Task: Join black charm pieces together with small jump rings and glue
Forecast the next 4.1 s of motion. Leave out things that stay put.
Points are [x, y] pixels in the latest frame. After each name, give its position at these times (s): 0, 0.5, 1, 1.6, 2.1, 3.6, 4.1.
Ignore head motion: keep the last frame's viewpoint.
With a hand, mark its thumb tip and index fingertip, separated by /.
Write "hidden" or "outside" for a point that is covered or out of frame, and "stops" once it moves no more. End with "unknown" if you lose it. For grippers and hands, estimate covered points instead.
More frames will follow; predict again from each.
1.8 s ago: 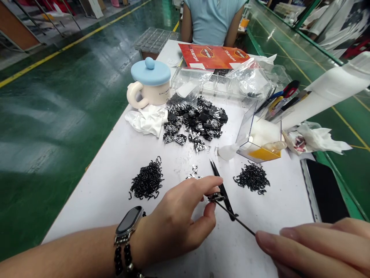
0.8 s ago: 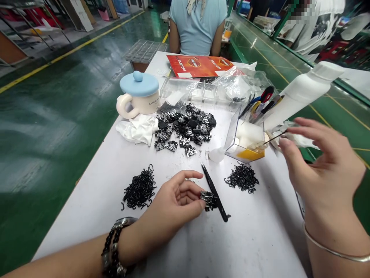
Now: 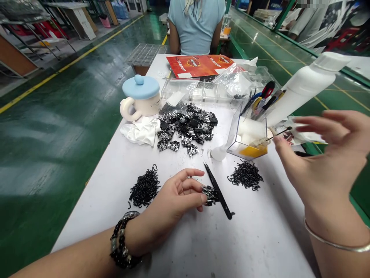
black and silver charm piece: [210, 195] [211, 195] [214, 202] [214, 195] [230, 265] [218, 245] [219, 225]
left hand: [209, 197]/[205, 175] [212, 197]/[206, 176] [213, 199]/[205, 189] [211, 197]/[205, 186] [225, 270]/[225, 233] [217, 268]/[219, 224] [217, 238]/[221, 206]

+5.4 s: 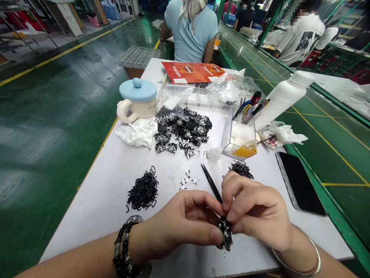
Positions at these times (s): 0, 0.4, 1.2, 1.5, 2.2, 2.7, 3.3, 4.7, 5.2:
left hand: [224, 241]/[224, 220] [224, 243]/[225, 216] [221, 236]/[224, 212] [222, 235]/[225, 211] [222, 236]/[226, 210] [222, 243]/[226, 215] [223, 245]/[227, 220] [221, 235]/[231, 219] [223, 230]/[230, 215]
right hand: [227, 227]/[231, 225] [228, 227]/[235, 222] [235, 218]/[236, 220] [238, 211]/[238, 224] [241, 216]/[235, 219] [242, 219]/[234, 220] [239, 223]/[225, 209] [260, 186]/[257, 184] [251, 185]/[250, 186]

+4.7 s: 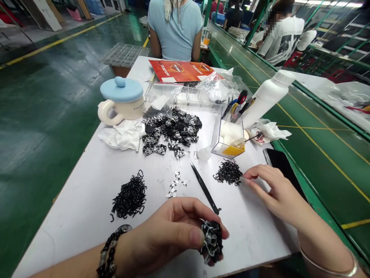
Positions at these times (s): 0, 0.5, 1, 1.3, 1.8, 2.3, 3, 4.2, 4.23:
black and silver charm piece: [212, 241] [212, 237] [209, 227] [206, 213] [203, 207] [201, 200] [200, 200] [203, 213] [202, 213]
small black jump ring: hidden [237, 184] [243, 174] [240, 200] [213, 210] [209, 206] [208, 205] hidden hidden
left hand: [205, 243]/[217, 224] [207, 236]/[216, 219] [205, 227]/[213, 210] [204, 212]/[210, 200] [201, 209]/[208, 195] [201, 202]/[204, 190] [200, 201]/[204, 191] [193, 202]/[204, 198] [193, 202]/[205, 199]
right hand: [249, 184]/[246, 182] [241, 184]/[240, 184] [250, 178]/[245, 174] [248, 201]/[248, 201] [214, 209]/[215, 210] [212, 206]/[208, 206] [217, 210]/[210, 205] [205, 221]/[204, 203] [205, 222]/[204, 203]

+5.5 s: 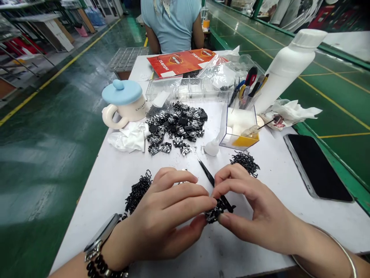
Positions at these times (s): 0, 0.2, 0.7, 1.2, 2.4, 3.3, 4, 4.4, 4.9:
black and silver charm piece: [214, 212] [212, 213] [213, 214] [208, 205] [205, 199] [204, 199] [206, 206] [202, 207] [203, 207]
left hand: [198, 211]/[215, 206] [198, 211]/[215, 206] [199, 212]/[213, 208] [203, 220]/[208, 208] [205, 205]/[199, 195] [205, 203]/[196, 197] [207, 209]/[201, 202] [202, 210]/[195, 201] [202, 209]/[196, 201]
right hand: [218, 214]/[214, 202] [216, 214]/[213, 202] [214, 214]/[212, 205] [206, 225]/[199, 199] [208, 216]/[207, 190] [204, 210]/[200, 194] [209, 218]/[205, 200] [221, 184]/[222, 159] [207, 153]/[216, 149]

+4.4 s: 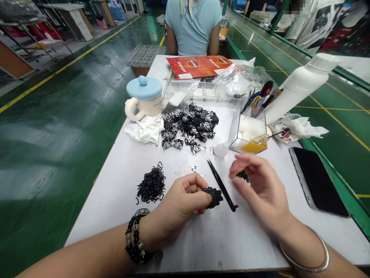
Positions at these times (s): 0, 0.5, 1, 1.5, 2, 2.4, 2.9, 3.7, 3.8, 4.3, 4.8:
small white glue bottle: [221, 150] [223, 152] [257, 150] [267, 178] [265, 179] [265, 179] [269, 185] [222, 149] stops
right hand: [231, 180]/[235, 158] [217, 153]/[226, 151] [263, 145]/[259, 158] [260, 177]/[264, 183] [255, 178]/[260, 186] [257, 178]/[262, 185] [260, 186]/[260, 188] [222, 155]/[231, 151] [221, 155]/[230, 151] [287, 132]/[290, 124] unknown

